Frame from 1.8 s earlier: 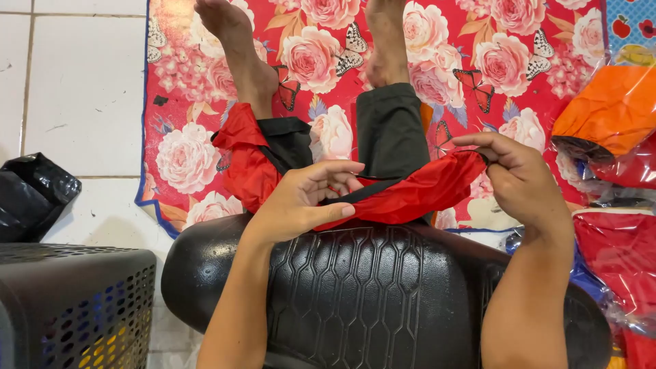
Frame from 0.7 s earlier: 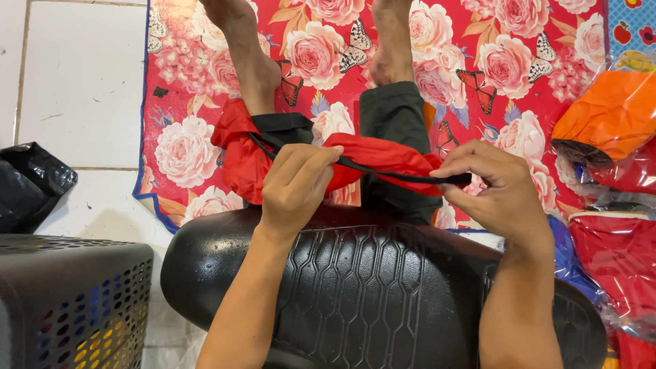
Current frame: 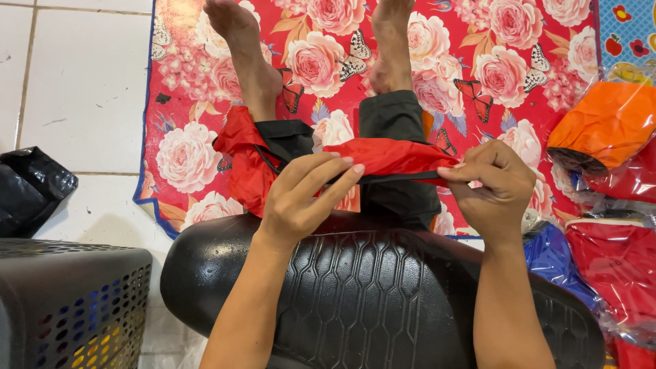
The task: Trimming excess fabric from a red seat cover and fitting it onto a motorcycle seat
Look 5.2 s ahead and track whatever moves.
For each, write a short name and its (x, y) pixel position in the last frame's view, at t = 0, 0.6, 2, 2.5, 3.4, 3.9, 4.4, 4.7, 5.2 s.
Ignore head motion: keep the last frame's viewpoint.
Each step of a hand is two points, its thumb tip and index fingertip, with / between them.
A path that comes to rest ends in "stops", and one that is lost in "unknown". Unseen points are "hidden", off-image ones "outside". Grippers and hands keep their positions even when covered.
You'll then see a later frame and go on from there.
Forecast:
red seat cover with black trim: (343, 159) (337, 192) (286, 174) (287, 174) (277, 169) (286, 170) (281, 168) (281, 163) (281, 163)
left hand: (348, 173)/(359, 164) (320, 179)/(348, 180) (384, 185)/(379, 177) (378, 174)/(375, 182) (367, 172)/(367, 146) (365, 171)/(372, 172) (332, 160)/(351, 159) (330, 157)/(343, 153) (334, 158)/(338, 147)
right hand: (439, 171)/(447, 173) (430, 162)/(432, 159) (391, 197)/(395, 181) (400, 175)/(410, 173) (389, 190)/(389, 179) (393, 179)/(385, 194) (387, 189)/(391, 186) (411, 169)/(416, 166) (428, 152)/(434, 136)

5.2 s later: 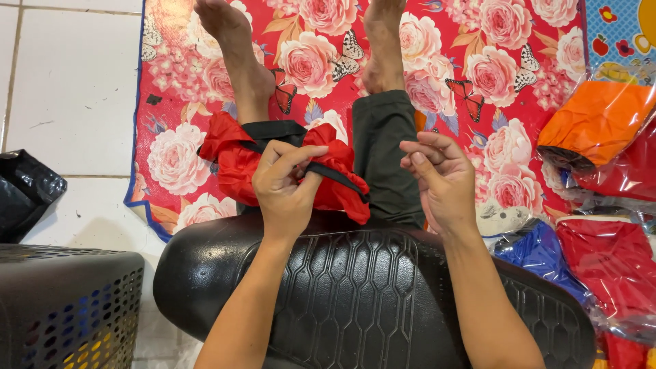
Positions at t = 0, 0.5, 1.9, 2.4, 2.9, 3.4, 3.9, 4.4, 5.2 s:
red seat cover with black trim: (269, 164) (263, 165) (278, 177) (275, 177) (273, 178) (271, 179) (279, 184) (282, 183) (292, 191)
left hand: (322, 159)/(325, 148) (315, 154)/(317, 142) (356, 194)/(362, 164) (359, 181)/(357, 159) (357, 168)/(350, 155) (353, 166)/(349, 160) (362, 183)/(361, 177) (362, 186)/(363, 177) (355, 169)/(350, 157)
right hand: (414, 152)/(420, 137) (362, 211)/(361, 197) (395, 174)/(388, 166) (402, 169)/(394, 169) (401, 167)/(393, 166) (399, 168)/(390, 168) (391, 169)/(378, 171) (380, 173)/(365, 177) (401, 177)/(401, 169)

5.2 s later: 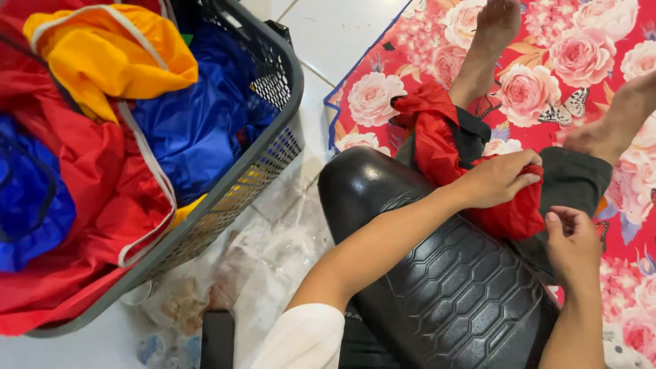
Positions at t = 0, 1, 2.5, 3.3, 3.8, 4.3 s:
red seat cover with black trim: (456, 164) (482, 161) (448, 138) (513, 174) (496, 156) (500, 162)
left hand: (532, 181)/(536, 168) (544, 193)/(549, 184) (432, 158)/(438, 147) (549, 213)/(557, 206) (558, 206)/(552, 198) (567, 203)/(567, 191)
right hand: (552, 218)/(554, 213) outside outside outside unknown

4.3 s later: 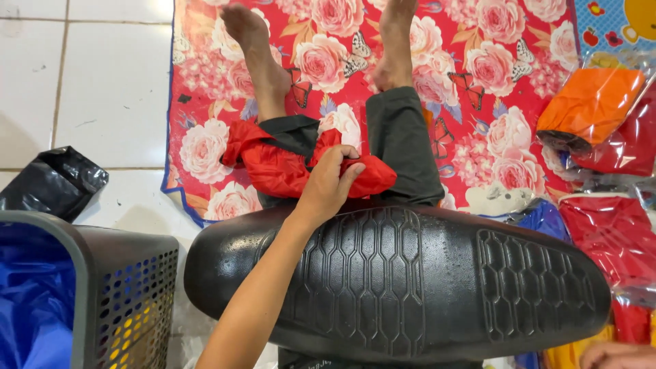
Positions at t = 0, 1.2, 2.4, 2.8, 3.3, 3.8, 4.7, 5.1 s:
red seat cover with black trim: (295, 169) (308, 145) (305, 144) (303, 145) (305, 146) (305, 148) (307, 147) (310, 141)
black-handled scissors: hidden (407, 157) (400, 152) (399, 150) (398, 147) (401, 144) (408, 137) (484, 132)
left hand: (362, 165)/(357, 155) (376, 161)/(373, 149) (369, 168)/(371, 155) (367, 170)/(369, 156) (366, 171)/(369, 158) (366, 173)/(369, 160) (367, 169)/(369, 156) (368, 144)/(361, 136)

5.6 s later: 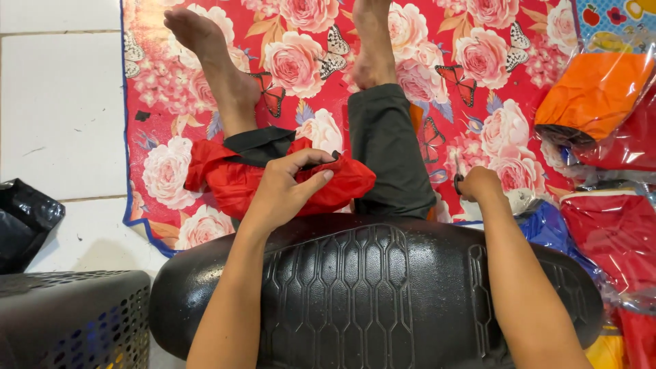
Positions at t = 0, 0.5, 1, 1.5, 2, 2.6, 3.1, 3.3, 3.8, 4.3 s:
red seat cover with black trim: (261, 179) (259, 181) (274, 172) (274, 171) (277, 174) (275, 172) (278, 176) stops
black-handled scissors: (458, 181) (439, 168) stops
left hand: (329, 175)/(332, 161) (336, 181)/(346, 168) (353, 199)/(364, 180) (354, 176)/(366, 172) (347, 189)/(352, 165) (342, 158)/(356, 164) (345, 194)/(348, 186) (346, 202)/(353, 198) (344, 191)/(345, 199) (351, 209)/(350, 209)
right hand: (461, 189)/(470, 188) (452, 170)/(454, 169) (384, 179)/(364, 172) (368, 200)/(373, 190) (378, 178)/(376, 173) (385, 172)/(386, 183) (377, 187)/(375, 183) (379, 192)/(375, 190) (391, 186)/(386, 194) (393, 177)/(387, 201)

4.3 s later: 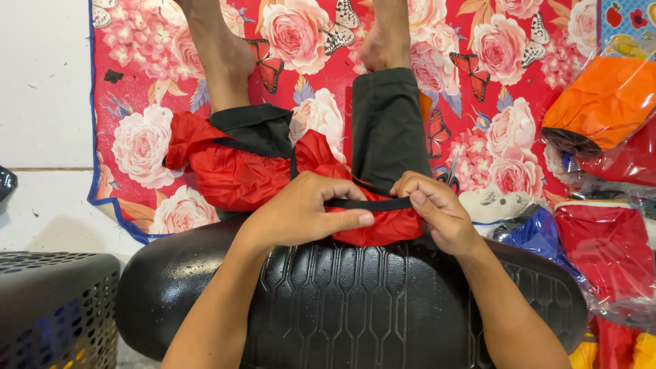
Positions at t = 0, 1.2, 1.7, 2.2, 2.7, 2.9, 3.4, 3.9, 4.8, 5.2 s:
left hand: (364, 219)/(360, 217) (364, 232)/(363, 221) (354, 227)/(352, 215) (354, 225)/(353, 210) (361, 225)/(357, 201) (350, 208)/(349, 196) (344, 210)/(351, 192) (353, 216)/(357, 187) (363, 214)/(363, 177) (361, 200)/(365, 171)
right hand: (414, 186)/(401, 211) (383, 223)/(382, 200) (398, 216)/(390, 204) (406, 188)/(394, 188) (382, 212)/(381, 198) (390, 205)/(384, 193) (400, 208)/(387, 187) (413, 200)/(413, 177) (420, 198)/(427, 175) (424, 207)/(437, 178)

